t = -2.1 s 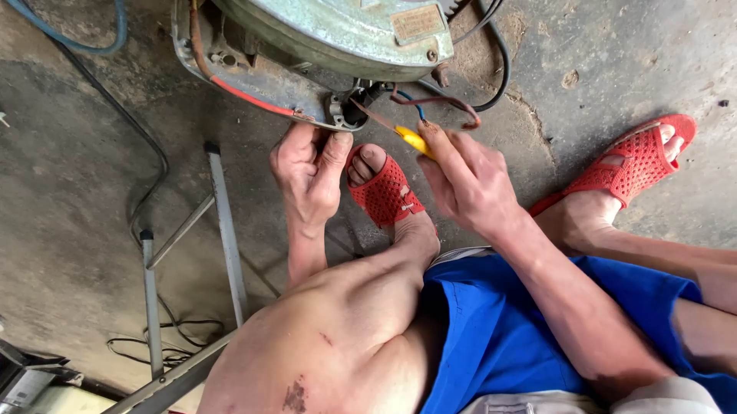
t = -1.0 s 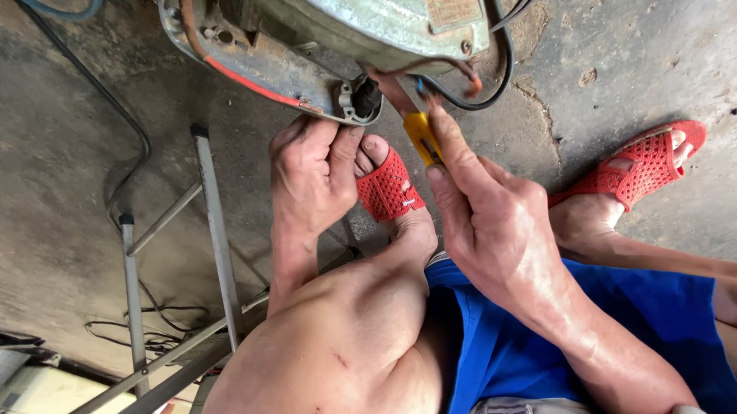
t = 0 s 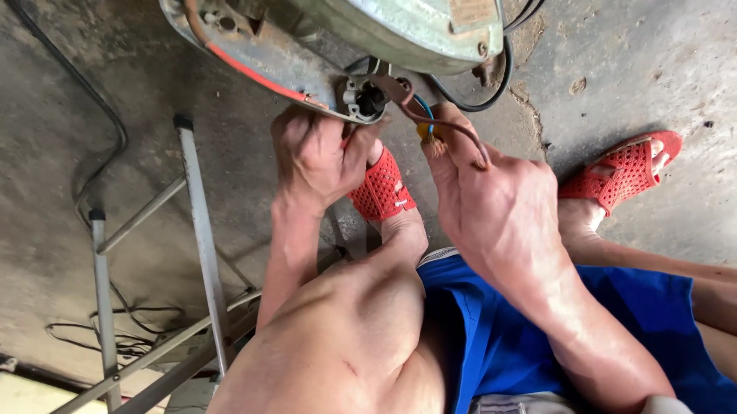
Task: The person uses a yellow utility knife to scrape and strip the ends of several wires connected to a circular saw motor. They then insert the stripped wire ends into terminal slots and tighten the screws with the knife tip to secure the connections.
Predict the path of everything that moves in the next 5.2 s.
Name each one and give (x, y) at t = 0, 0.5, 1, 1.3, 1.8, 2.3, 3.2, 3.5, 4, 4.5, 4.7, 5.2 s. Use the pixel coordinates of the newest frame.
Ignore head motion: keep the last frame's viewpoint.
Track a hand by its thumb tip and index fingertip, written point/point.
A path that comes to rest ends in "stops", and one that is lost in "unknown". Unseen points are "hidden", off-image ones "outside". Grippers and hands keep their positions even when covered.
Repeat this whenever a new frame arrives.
yellow utility knife: (426, 129) (422, 135) (402, 117) (406, 133) (397, 121) (412, 145) (426, 137) (421, 139) (405, 113) (390, 113) (406, 136) (423, 124)
black power cord with brown and blue wires: (375, 95) (374, 93) (371, 95) (399, 93) (386, 77) (396, 84) (386, 89) (379, 90) (372, 95) (391, 81) (396, 89) (377, 90)
left hand: (380, 121)/(354, 110) (347, 124)/(350, 109) (362, 141)/(349, 118) (353, 128)/(350, 98) (356, 129)/(347, 123) (357, 126)/(352, 107) (353, 126)/(355, 126) (351, 123)/(361, 120) (353, 122)/(353, 110) (346, 125)/(354, 111) (349, 123)/(355, 109) (352, 130)/(356, 149)
right hand: (434, 147)/(437, 119) (424, 164)/(423, 162) (385, 147)/(400, 145) (407, 158)/(399, 146) (394, 142)/(398, 131) (411, 166)/(422, 157) (424, 154)/(432, 165) (418, 152)/(428, 169) (406, 128)/(429, 153) (390, 130)/(407, 144) (408, 153)/(419, 163) (423, 137)/(429, 140)

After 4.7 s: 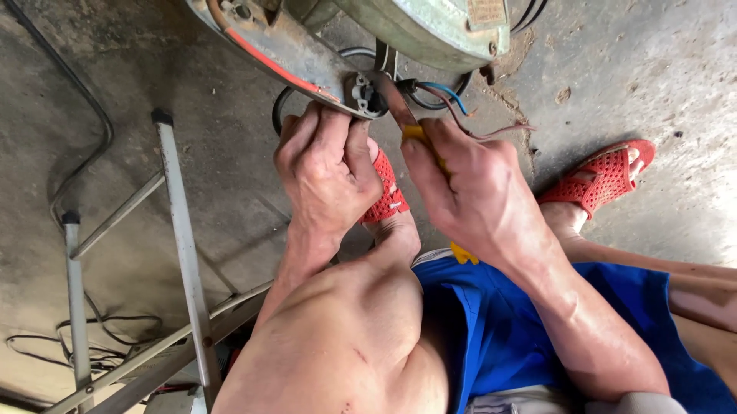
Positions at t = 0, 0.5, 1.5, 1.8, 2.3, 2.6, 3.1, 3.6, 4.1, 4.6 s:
yellow utility knife: (412, 132) (428, 122) (403, 100) (413, 113) (435, 129) (424, 114) (408, 115) (428, 140) (421, 120) (408, 101)
black power cord with brown and blue wires: (404, 86) (385, 87) (378, 94) (402, 81) (395, 77) (383, 82) (394, 80) (390, 87) (382, 86) (377, 85)
left hand: (358, 118)/(363, 105) (361, 124)/(362, 145) (356, 121)/(362, 118) (359, 122)/(355, 128) (373, 125)/(360, 123) (352, 116)/(356, 102) (352, 115)/(360, 104) (368, 111)/(369, 148) (361, 115)/(358, 96) (355, 118)/(357, 111)
right hand: (415, 148)/(424, 159) (428, 134)/(433, 138) (402, 112)/(425, 123) (416, 132)/(414, 108) (436, 146)/(435, 125) (420, 125)/(426, 117) (402, 126)/(406, 114) (427, 155)/(430, 154) (419, 135)/(436, 154) (412, 113)/(437, 133)

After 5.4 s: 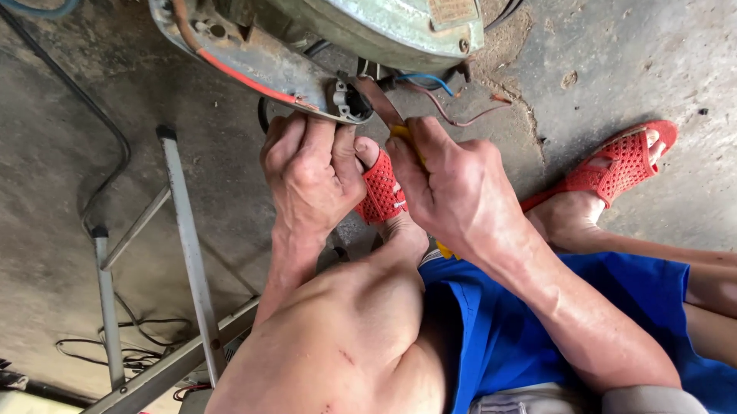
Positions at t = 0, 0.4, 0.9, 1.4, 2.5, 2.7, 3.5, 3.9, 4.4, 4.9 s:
yellow utility knife: (401, 132) (439, 157) (415, 135) (413, 145) (391, 119) (386, 112) (397, 122) (391, 121) (395, 130) (407, 141)
black power cord with brown and blue wires: (383, 84) (381, 77) (371, 88) (366, 91) (356, 89) (353, 90) (383, 82) (392, 81) (386, 81) (377, 80)
left hand: (345, 123)/(342, 108) (353, 128)/(347, 116) (356, 125)/(345, 140) (349, 130)/(345, 134) (356, 138)/(335, 133) (359, 143)/(333, 133) (347, 125)/(332, 125) (345, 123)/(332, 129) (349, 126)/(339, 122) (351, 126)/(336, 118)
right hand: (396, 147)/(414, 156) (437, 173)/(445, 169) (413, 153)/(432, 163) (411, 164)/(428, 170) (388, 134)/(415, 154) (389, 129)/(408, 140) (396, 139)/(427, 156) (389, 132)/(415, 162) (391, 144)/(389, 120) (401, 154)/(426, 179)

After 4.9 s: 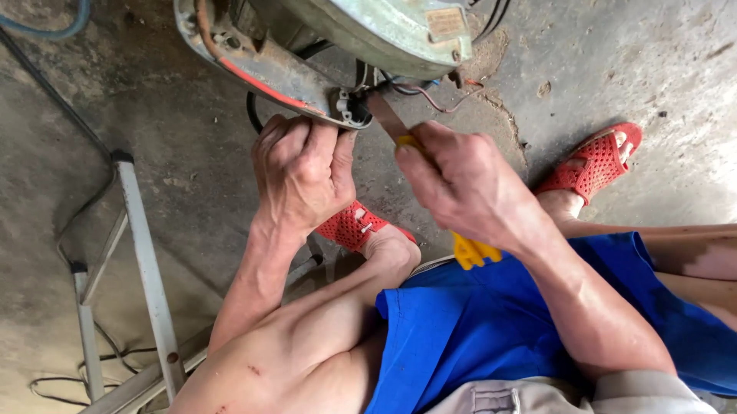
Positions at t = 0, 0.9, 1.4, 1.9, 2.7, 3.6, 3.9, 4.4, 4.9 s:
yellow utility knife: (407, 141) (392, 148) (394, 141) (380, 129) (394, 133) (403, 123) (402, 120) (392, 110) (387, 106)
black power cord with brown and blue wires: (377, 87) (376, 86) (375, 86) (373, 85) (378, 88) (363, 94) (364, 94) (360, 100) (358, 100)
left hand: (354, 130)/(338, 125) (351, 128)/(330, 116) (350, 130)/(332, 142) (351, 129)/(331, 136) (352, 129)/(338, 118) (348, 126)/(345, 125) (349, 125)/(348, 124) (345, 129)/(340, 131) (346, 127)/(338, 134)
right hand: (402, 154)/(426, 176) (407, 158)/(402, 138) (412, 142)/(398, 121) (408, 150)/(395, 121) (394, 144)/(399, 118) (404, 132)/(405, 115) (400, 129)/(404, 109) (393, 121)/(404, 122) (392, 118)/(403, 119)

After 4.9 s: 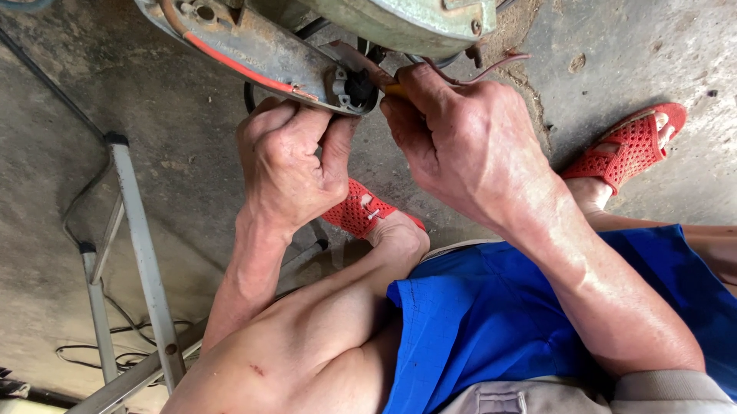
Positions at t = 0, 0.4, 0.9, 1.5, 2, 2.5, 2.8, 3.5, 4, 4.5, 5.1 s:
yellow utility knife: (394, 90) (396, 91) (408, 109) (406, 107) (421, 136) (453, 111) (435, 111) (455, 112) (436, 123) (467, 132) (472, 107)
black power cord with brown and blue wires: (362, 83) (382, 66) (384, 69) (385, 65) (378, 67) (378, 66) (380, 67) (395, 73) (396, 81) (394, 94) (392, 91)
left hand: (347, 114)/(339, 122) (346, 111)/(340, 122) (350, 112)/(341, 116) (352, 114)/(347, 110) (349, 120)/(343, 120) (351, 117)/(346, 105) (359, 129)/(343, 125) (400, 88)/(394, 72) (405, 82)/(391, 85) (416, 95)/(400, 90) (421, 109)/(396, 76)
right hand: (399, 104)/(412, 105) (402, 104)/(406, 96) (404, 121)/(423, 129) (401, 118)/(434, 140) (417, 144)/(427, 112) (442, 120)/(437, 105) (434, 119)/(415, 119) (456, 118)/(450, 108) (423, 127)/(438, 104) (420, 109)/(426, 93) (425, 98)/(459, 137)

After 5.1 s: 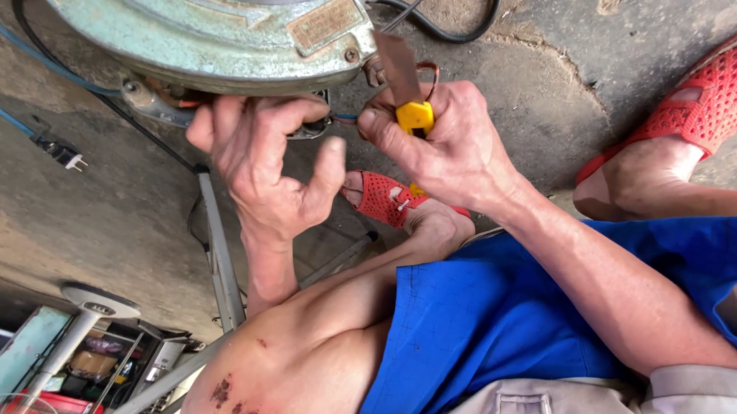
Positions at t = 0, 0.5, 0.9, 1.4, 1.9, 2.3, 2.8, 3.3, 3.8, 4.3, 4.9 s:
yellow utility knife: (413, 115) (416, 103) (422, 126) (360, 125) (350, 111) (342, 115) (311, 135) (334, 116) (337, 119) (333, 107) (512, 159)
black power cord with brown and blue wires: (332, 117) (328, 114) (325, 111) (324, 109) (324, 107) (326, 115) (320, 120) (320, 103) (316, 103) (316, 101) (315, 116)
left hand: (338, 138)/(323, 108) (309, 121)/(313, 112) (321, 131)/(316, 89) (328, 123)/(318, 96) (330, 125)/(312, 109) (323, 121)/(322, 116) (303, 134)/(300, 131) (315, 110)/(304, 105) (316, 118)/(304, 110) (311, 114)/(303, 119) (296, 124)/(292, 116)
right hand: (363, 117)/(405, 146) (363, 108)/(397, 140) (374, 117)/(387, 108) (379, 154)/(380, 156) (364, 134)/(385, 146) (355, 143)/(375, 155) (348, 170)/(335, 137) (349, 148)/(357, 120) (353, 144)/(344, 108) (346, 163)/(354, 105) (351, 157)/(360, 126)

